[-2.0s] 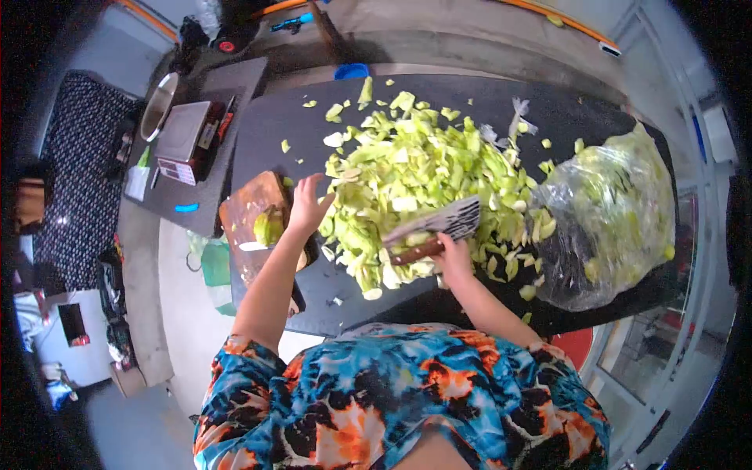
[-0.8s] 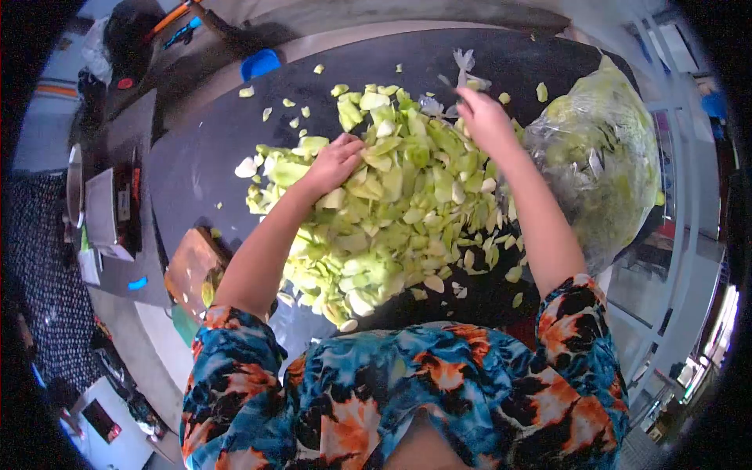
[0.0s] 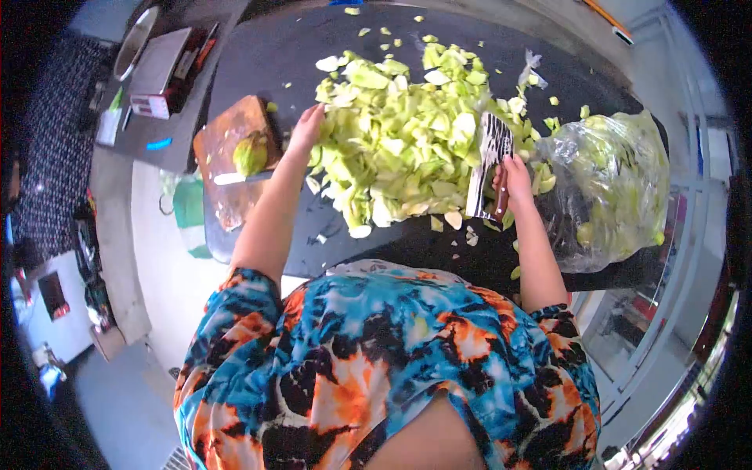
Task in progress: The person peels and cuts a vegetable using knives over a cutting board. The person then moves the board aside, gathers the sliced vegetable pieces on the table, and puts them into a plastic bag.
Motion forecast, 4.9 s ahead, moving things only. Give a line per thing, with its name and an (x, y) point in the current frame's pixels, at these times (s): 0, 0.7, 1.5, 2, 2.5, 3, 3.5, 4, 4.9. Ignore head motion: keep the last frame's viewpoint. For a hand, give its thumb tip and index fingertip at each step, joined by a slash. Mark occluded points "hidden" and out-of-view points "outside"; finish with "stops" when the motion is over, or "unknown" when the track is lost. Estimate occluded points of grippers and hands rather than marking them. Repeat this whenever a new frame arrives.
striped cleaver with wooden handle: (491, 164) (428, 182) (373, 216) (186, 254) (212, 234) (207, 231) (417, 301) (436, 323) (443, 290)
heap of green vegetable slices: (402, 141) (413, 135) (365, 140) (144, 233) (172, 247) (199, 244) stops
left hand: (321, 106)/(323, 109) (407, 114)/(382, 102) (322, 122)/(297, 103) (139, 218)/(141, 210) (189, 219)/(192, 216) (162, 231)/(164, 232) (230, 238)/(229, 228) (256, 202)/(254, 195) (420, 197)/(437, 187)
right hand: (505, 156)/(503, 160) (437, 138)/(433, 145) (378, 145)/(368, 144) (161, 217)/(164, 222) (186, 224)/(194, 215) (211, 217)/(214, 219) (436, 301)/(425, 306) (450, 324)/(440, 331) (446, 301)/(462, 298)

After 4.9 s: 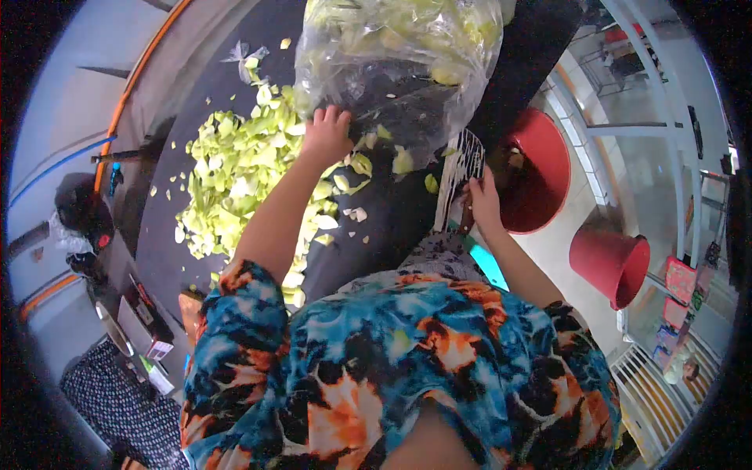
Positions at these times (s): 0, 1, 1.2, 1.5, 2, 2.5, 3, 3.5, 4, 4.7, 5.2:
striped cleaver with wooden handle: (458, 176) (457, 179) (459, 182) (453, 181) (427, 167) (386, 158) (325, 192) (254, 211) (231, 240) (215, 386) (249, 375)
heap of green vegetable slices: (247, 182) (253, 189) (252, 190) (271, 189) (286, 189) (286, 189) (282, 191) (256, 198) (225, 211) (182, 356) (247, 383)
clear plastic bag of vegetable peels: (399, 65) (399, 65) (399, 65) (395, 83) (432, 55) (335, 51) stops
left hand: (344, 139)/(345, 118) (333, 178)/(335, 163) (334, 198)/(333, 183) (304, 118)/(287, 116) outside (205, 282)/(210, 273) (225, 233)/(219, 231) (221, 235)/(217, 227) (165, 251)/(167, 238) (168, 403)/(168, 393) (231, 390)/(240, 380)
right hand: (470, 180)/(480, 164) (472, 181)/(480, 164) (473, 183)/(482, 164) (468, 177)/(476, 156) (436, 159)/(452, 137) (390, 148)/(399, 125) (310, 161)/(312, 135) (243, 207)/(239, 186) (191, 219)/(186, 200) (176, 383)/(166, 371) (233, 377)/(232, 369)

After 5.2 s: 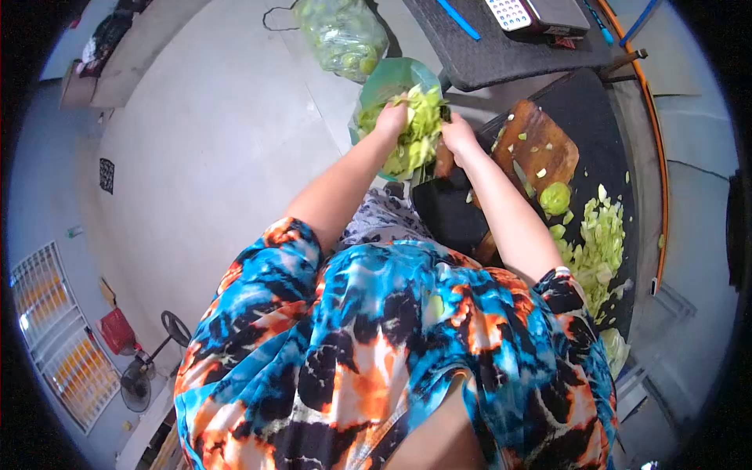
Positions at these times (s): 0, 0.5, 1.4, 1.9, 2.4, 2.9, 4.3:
striped cleaver with wooden handle: (439, 150) (462, 172) (478, 237) (481, 236) (527, 214) (541, 209) (469, 96)
heap of green vegetable slices: (414, 127) (589, 254) (589, 254) (532, 184) (532, 191) (529, 188) (588, 253)
left hand: (405, 93)/(403, 103) (370, 121)/(368, 125) (452, 147)/(451, 142) (487, 99)/(476, 91) (523, 183)/(515, 161) (540, 174)/(531, 164) (437, 59)/(441, 62)
right hand: (438, 120)/(439, 115) (481, 158)/(478, 145) (466, 253)/(469, 238) (466, 251)/(465, 236) (494, 212)/(501, 202) (498, 208)/(504, 196) (440, 124)/(445, 124)

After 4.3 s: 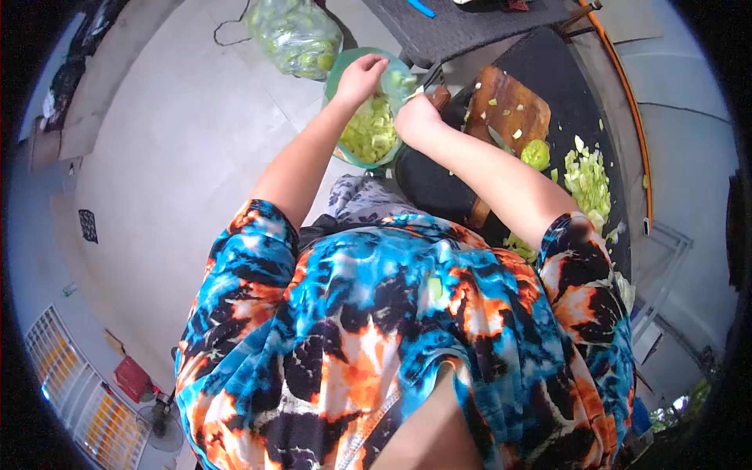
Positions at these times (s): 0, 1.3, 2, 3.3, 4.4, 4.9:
striped cleaver with wooden handle: (430, 89) (483, 244) (536, 221) (600, 190) (613, 217) (606, 215)
heap of green vegetable slices: (587, 188) (587, 188) (539, 172) (500, 141) (499, 151) (499, 151)
clear plastic bag of vegetable peels: (623, 294) (623, 294) (623, 294) (623, 294) (603, 223) (595, 229)
left hand: (388, 62)/(388, 64) (456, 173)/(452, 169) (469, 208)/(480, 209) (518, 62)/(512, 54) (588, 138)/(583, 135) (584, 190)/(582, 191)
right hand: (412, 126)/(414, 124) (478, 261)/(478, 247) (540, 233)/(544, 227) (606, 189)/(605, 197) (619, 224)/(614, 222) (613, 219)/(609, 221)

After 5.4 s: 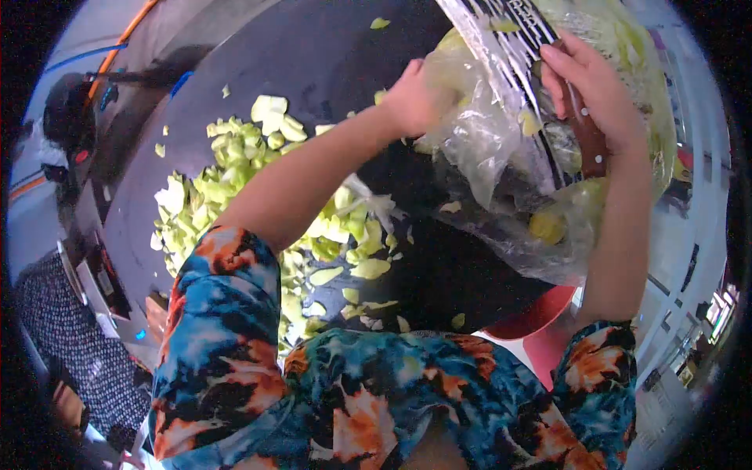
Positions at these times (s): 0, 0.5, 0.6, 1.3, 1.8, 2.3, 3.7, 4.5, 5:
striped cleaver with wooden handle: (529, 76) (516, 64) (515, 64) (532, 53) (281, 49) (250, 107) (193, 142) (245, 320) (369, 276)
heap of green vegetable slices: (270, 206) (270, 206) (270, 206) (270, 206) (270, 206) (276, 228) (243, 270) (239, 327) (266, 302)
clear plastic bag of vegetable peels: (546, 147) (546, 129) (543, 127) (529, 142) (530, 135) stops
left hand: (454, 104)/(463, 86) (367, 229)/(372, 225) (367, 85)/(372, 78) (116, 198)/(122, 185) (125, 260)/(129, 249) (175, 204)/(189, 192) (150, 274)/(153, 265) (208, 335)/(221, 319) (189, 302)/(194, 292)
right hand: (542, 49)/(545, 67) (539, 50)/(531, 53) (537, 49)/(532, 54) (558, 49)/(553, 52) (273, 24)/(285, 29) (246, 97)/(263, 101) (169, 138)/(189, 125) (241, 321)/(253, 306) (375, 265)/(383, 271)

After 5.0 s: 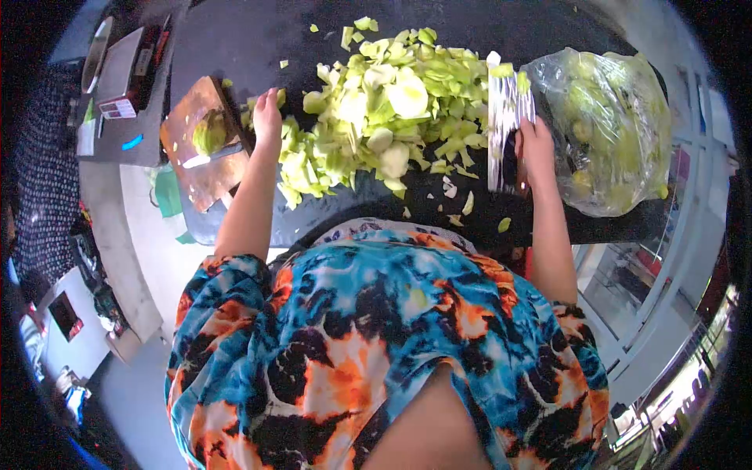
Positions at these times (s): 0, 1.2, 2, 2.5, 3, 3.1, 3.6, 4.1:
striped cleaver with wooden handle: (508, 127) (549, 141) (507, 121) (518, 110) (468, 126) (468, 132) (472, 150) (265, 239)
heap of green vegetable slices: (388, 115) (413, 94) (404, 105) (396, 107) (404, 97) (410, 93) (428, 88) (210, 175)
clear plastic bag of vegetable peels: (599, 132) (620, 134) stops
left hand: (270, 91)/(274, 91) (482, 136)/(496, 125) (282, 93)/(281, 92) (272, 112)/(270, 115) (411, 71)/(385, 55) (424, 73)/(399, 54) (443, 73)/(412, 42) (137, 227)/(127, 189)
right hand: (522, 118)/(520, 127) (562, 129)/(559, 133) (518, 110)/(516, 119) (529, 94)/(524, 103) (455, 89)/(453, 95) (456, 90)/(454, 95) (475, 85)/(460, 86) (202, 176)/(210, 172)

